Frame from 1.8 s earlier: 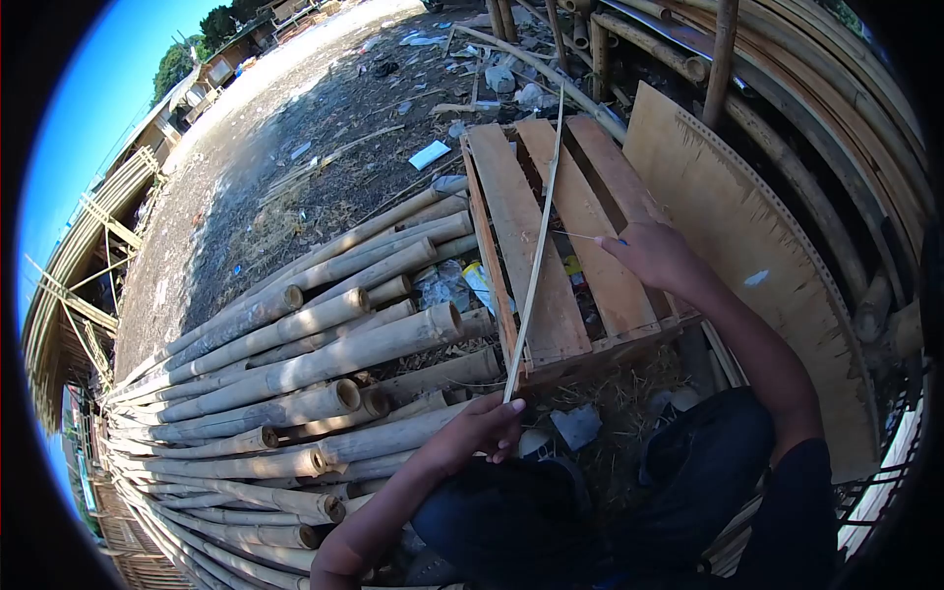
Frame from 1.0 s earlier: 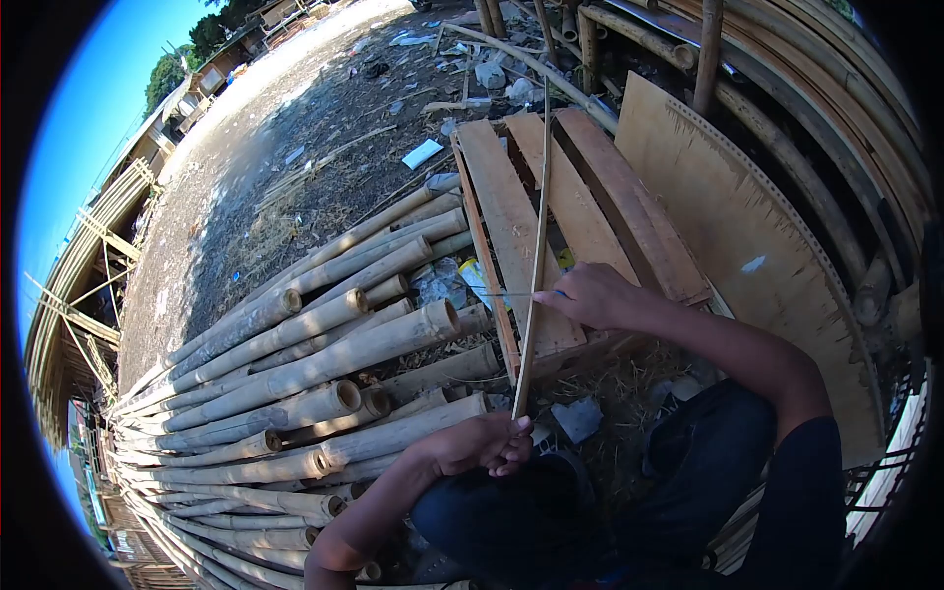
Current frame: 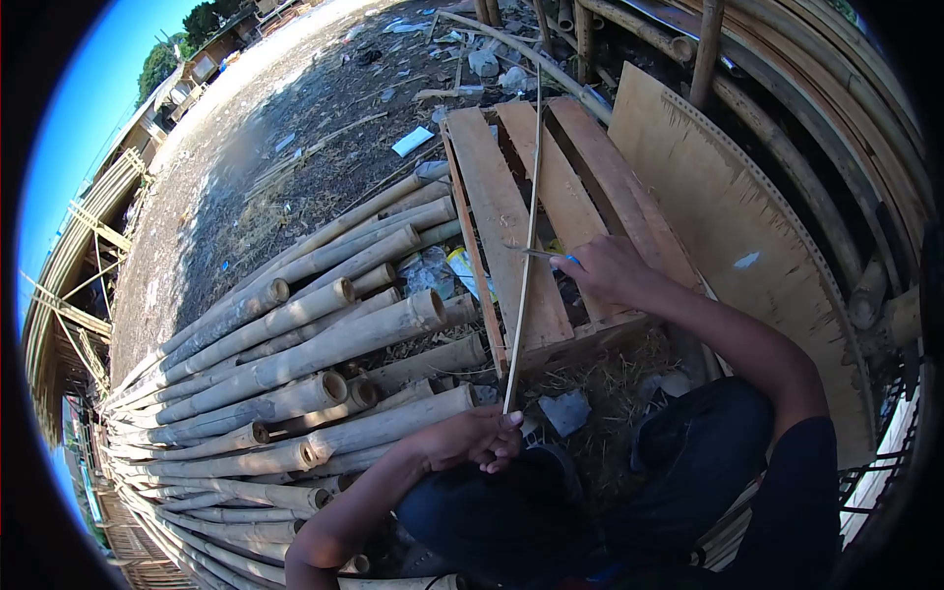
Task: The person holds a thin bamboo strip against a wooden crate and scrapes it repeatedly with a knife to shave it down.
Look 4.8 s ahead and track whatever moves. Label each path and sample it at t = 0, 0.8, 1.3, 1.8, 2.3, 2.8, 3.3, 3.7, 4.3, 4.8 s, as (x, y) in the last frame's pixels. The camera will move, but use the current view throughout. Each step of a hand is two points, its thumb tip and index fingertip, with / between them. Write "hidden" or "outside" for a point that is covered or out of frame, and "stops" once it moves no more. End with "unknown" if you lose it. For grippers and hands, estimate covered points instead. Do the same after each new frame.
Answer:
thin bamboo strip: (531, 236) (541, 232) (544, 234) (548, 235) (551, 235) (549, 240) (549, 242) (547, 233) (544, 238) (548, 229)
blue-handled knife: (549, 257) (536, 268) (557, 232) (573, 214) (573, 197) (549, 250) (539, 268) (539, 249) stops
left hand: (517, 404)/(508, 433) (521, 393)/(512, 428) (527, 410)/(521, 445) (531, 415)/(525, 451) (539, 425)/(520, 454) (538, 429)/(520, 454) (539, 428)/(520, 454) (533, 410)/(520, 435) (487, 367)/(493, 396) (288, 337)/(280, 348)
right hand: (555, 262)/(591, 276) (541, 267)/(577, 285) (563, 236)/(594, 254) (573, 218)/(602, 237) (573, 205)/(606, 222) (552, 259)/(589, 269) (542, 268)/(584, 284) (540, 253)/(576, 262) stops

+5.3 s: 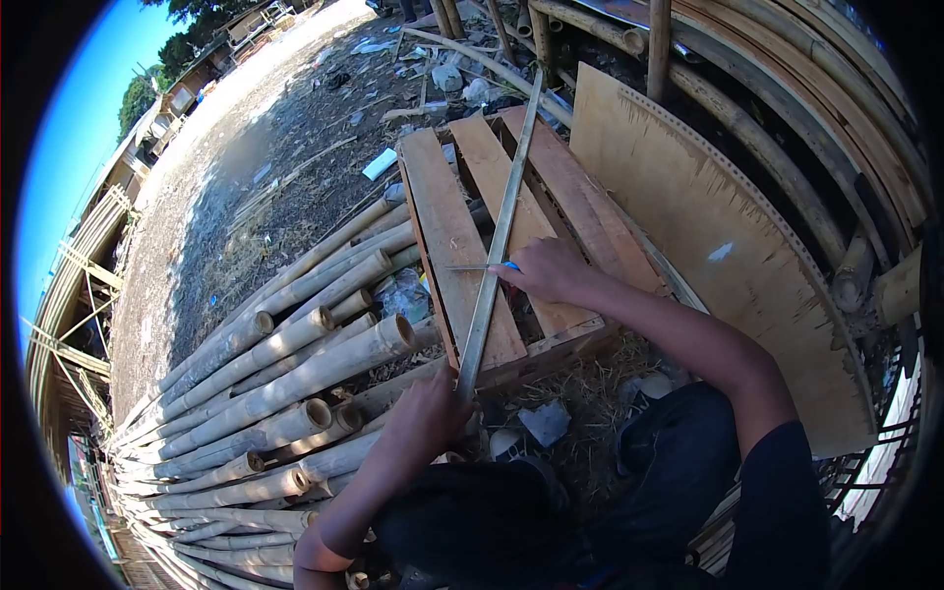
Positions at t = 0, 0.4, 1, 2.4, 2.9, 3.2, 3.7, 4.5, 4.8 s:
thin bamboo strip: (499, 246) (498, 242) (501, 238) (516, 248) (518, 247) (516, 248) (513, 255) (513, 249) (518, 259)
blue-handled knife: (491, 267) (492, 262) (492, 251) (526, 222) (518, 243) (516, 255) (512, 267) (521, 252) (539, 210)
left hand: (475, 406)/(447, 373) (468, 409)/(465, 399) (479, 393)/(489, 394) (503, 432)/(514, 435) (504, 431)/(515, 434) (504, 429)/(514, 433) (506, 431)/(515, 436) (495, 411)/(505, 418) (507, 427)/(516, 434)
right hand: (492, 270)/(532, 279) (495, 269)/(532, 279) (493, 254)/(532, 260) (527, 220)/(562, 234) (520, 243)/(557, 253) (518, 250)/(557, 258) (517, 270)/(557, 273) (525, 255)/(558, 263) (538, 213)/(571, 225)

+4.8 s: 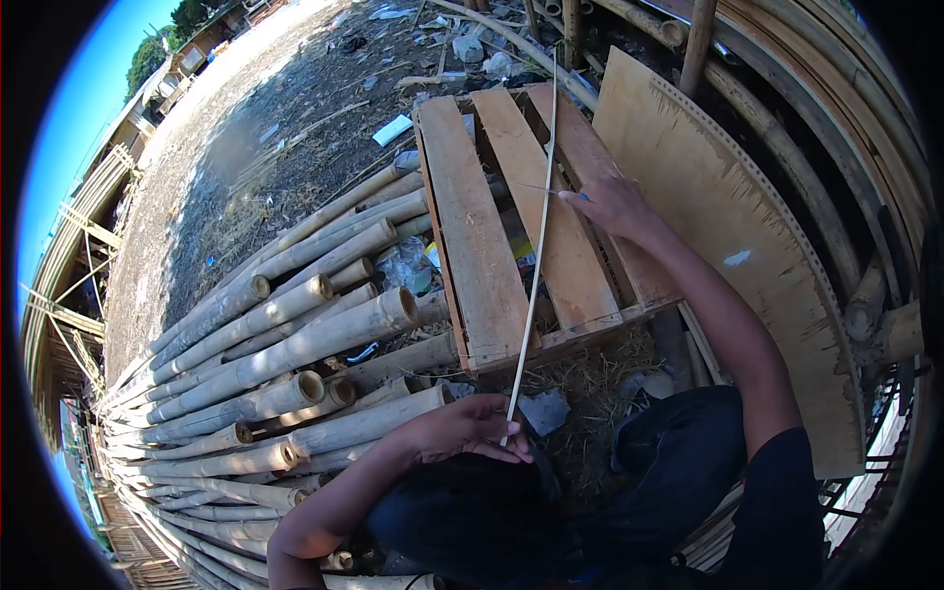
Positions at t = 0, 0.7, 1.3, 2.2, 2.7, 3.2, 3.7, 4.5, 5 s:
blue-handled knife: (563, 193) (568, 184) (537, 259) (546, 257) (554, 245) (554, 249) (548, 268) (542, 246) (541, 278)
left hand: (515, 423)/(523, 430) (522, 430)/(529, 438) (511, 413)/(520, 420) (511, 441)/(519, 445) (512, 429)/(521, 431) (515, 442)/(523, 443) (504, 405)/(517, 410) (515, 414)/(523, 414) (516, 398)/(523, 396)
right hand: (563, 196)/(595, 212) (569, 188)/(599, 199) (537, 262)/(574, 266) (550, 261)/(589, 272) (559, 245)/(599, 263) (558, 253)/(594, 260) (554, 271)/(597, 286) (531, 278)/(560, 280) (537, 281)/(571, 302)

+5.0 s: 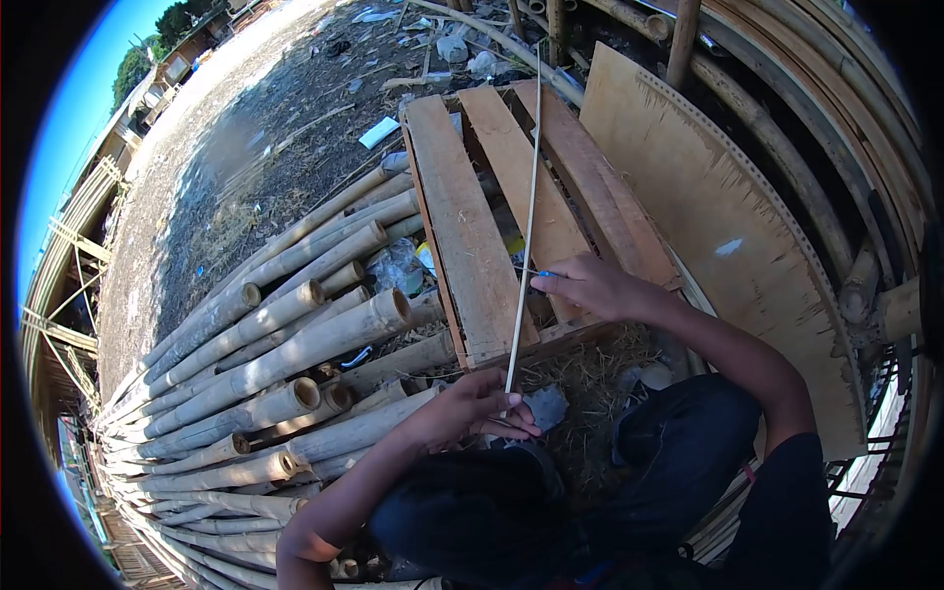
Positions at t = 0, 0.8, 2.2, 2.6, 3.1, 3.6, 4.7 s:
thin bamboo strip: (528, 236) (528, 240) (521, 238) (518, 243) (507, 240) (515, 248) (508, 262)
blue-handled knife: (537, 273) (530, 278) (518, 297) (520, 253) (496, 257) (537, 195) (521, 258)
left hand: (518, 394)/(524, 393) (514, 400)/(523, 400) (504, 405)/(514, 409) (494, 414)/(499, 417) (478, 402)/(488, 407) (481, 419)/(497, 424) (497, 422)/(501, 429)
right hand: (534, 276)/(568, 296) (532, 277)/(572, 288) (522, 296)/(564, 306) (520, 256)/(556, 271) (499, 263)/(536, 263) (536, 212)/(567, 224) (530, 260)/(567, 270)

